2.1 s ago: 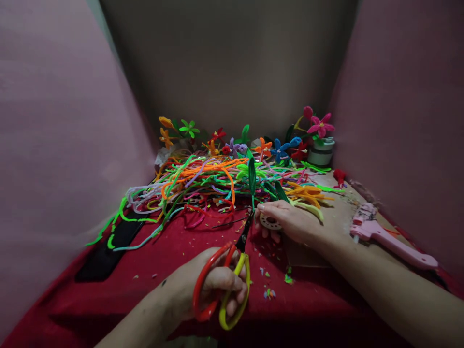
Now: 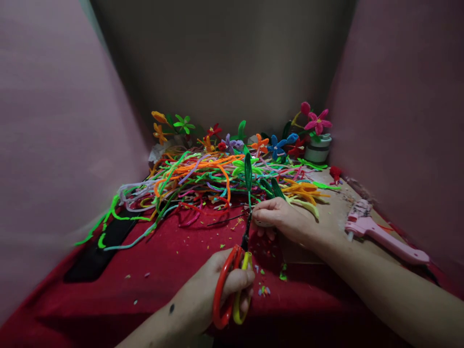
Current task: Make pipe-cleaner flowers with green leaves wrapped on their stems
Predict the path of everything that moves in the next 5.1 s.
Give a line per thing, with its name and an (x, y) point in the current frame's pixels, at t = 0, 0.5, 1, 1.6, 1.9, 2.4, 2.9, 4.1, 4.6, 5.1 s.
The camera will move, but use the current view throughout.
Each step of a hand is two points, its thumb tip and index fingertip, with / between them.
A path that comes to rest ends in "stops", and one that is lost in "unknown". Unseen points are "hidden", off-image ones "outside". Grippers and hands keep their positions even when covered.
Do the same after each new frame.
red and yellow scissors: (236, 271) (231, 267) (193, 230) (176, 227) stops
white tape spool: (264, 222) (265, 222) (266, 222) (262, 218) (263, 212) (259, 214) (256, 212) (261, 258) stops
left hand: (256, 275)/(253, 290) (251, 272)/(240, 289) (200, 232)/(189, 237) (250, 219)/(244, 214) (253, 216)/(243, 215) (250, 212)/(249, 218) (248, 211)/(245, 217) (251, 201)/(242, 207) (261, 203)/(252, 211) (260, 204)/(257, 210)
right hand: (256, 219)/(258, 228) (259, 219)/(258, 227) (256, 215)/(250, 223) (255, 209)/(246, 220) (260, 196)/(246, 214) (258, 207)/(257, 226) (252, 220)/(246, 205) (253, 220)/(258, 234) (249, 222)/(249, 226) (252, 221)/(251, 226)

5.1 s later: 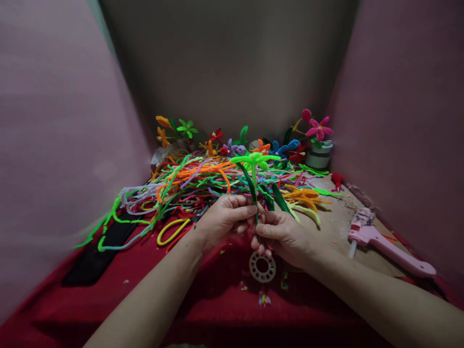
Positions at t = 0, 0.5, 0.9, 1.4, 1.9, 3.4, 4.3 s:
green pipe-cleaner flower with dark leaf: (254, 186) (249, 188) (254, 188) (249, 191) (255, 189) (270, 159) (317, 151)
left hand: (261, 210)/(258, 216) (259, 206)/(253, 211) (262, 210)/(259, 215) (242, 200)/(244, 191) (249, 206)/(250, 202) (262, 178)/(262, 189) (259, 195)/(257, 200)
right hand: (253, 228)/(252, 233) (253, 233)/(259, 239) (254, 222)/(250, 228) (252, 226)/(255, 229) (254, 227)/(258, 228) (265, 192)/(258, 194) (315, 167)/(316, 169)

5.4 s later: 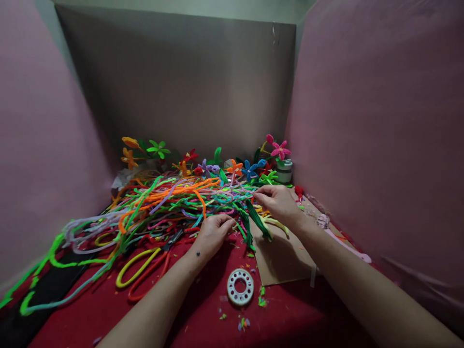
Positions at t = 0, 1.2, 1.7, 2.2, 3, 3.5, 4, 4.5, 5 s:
wire stem with pale stamens: hidden hidden hidden hidden hidden (217, 181) (239, 193) (231, 211) (237, 207)
left hand: (235, 221)/(236, 230) (199, 220)/(203, 220) (190, 217)/(201, 213) (187, 213)/(198, 210) (187, 214)/(197, 212) (189, 219)/(198, 218) (194, 220)/(194, 225) (230, 228)/(230, 240) (232, 224)/(233, 234)
right hand: (255, 194)/(253, 198) (253, 216)/(247, 215) (230, 234)/(228, 240) (211, 226)/(211, 225) (205, 226)/(204, 227) (215, 186)/(219, 188) (235, 202)/(238, 204) (234, 210)/(233, 208) (234, 206)/(231, 209)

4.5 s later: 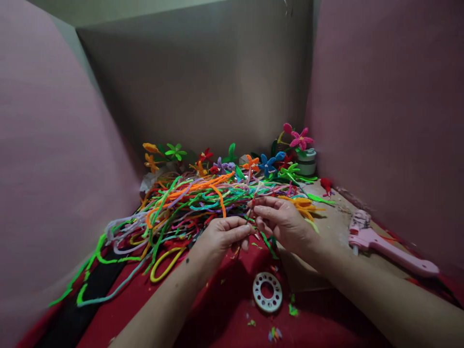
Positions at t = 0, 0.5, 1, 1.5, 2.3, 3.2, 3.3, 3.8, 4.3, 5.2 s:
wire stem with pale stamens: (252, 211) (258, 206) (260, 212) (258, 212) (258, 213) (238, 209) (238, 209) stops
yellow-orange pipe-cleaner petal: hidden hidden hidden hidden hidden hidden hidden (294, 202) (299, 201) (317, 186)
left hand: (253, 229)/(253, 241) (254, 225)/(256, 235) (256, 229)/(255, 241) (257, 229)/(253, 240) (259, 231)/(258, 236) (241, 213)/(247, 220) (241, 214)/(247, 220) (244, 221)/(248, 226) (245, 222)/(249, 227) (243, 220)/(244, 225)
right hand: (255, 210)/(254, 208) (255, 206)/(252, 209) (252, 214)/(253, 218) (252, 210)/(250, 218) (255, 212)/(250, 210) (304, 169)/(298, 168) (305, 176)/(298, 175) (295, 206)/(295, 206) (309, 198)/(297, 197) (303, 185)/(297, 179)

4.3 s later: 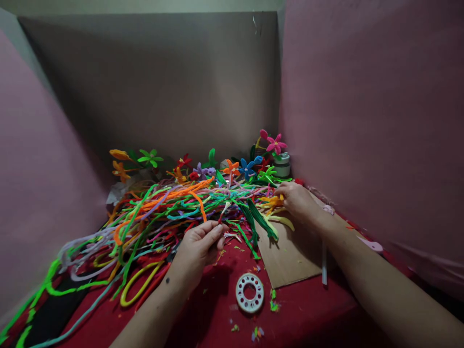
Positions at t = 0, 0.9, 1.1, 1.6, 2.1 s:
wire stem with pale stamens: (221, 217) (219, 217) (217, 216) (207, 216) (209, 218)
yellow-orange pipe-cleaner petal: (276, 201) (288, 186) (268, 189) (234, 204) (236, 213)
right hand: (284, 198)/(274, 198) (276, 186)/(271, 181) (268, 196)/(257, 184) (242, 245)/(219, 209) (244, 213)/(242, 194)

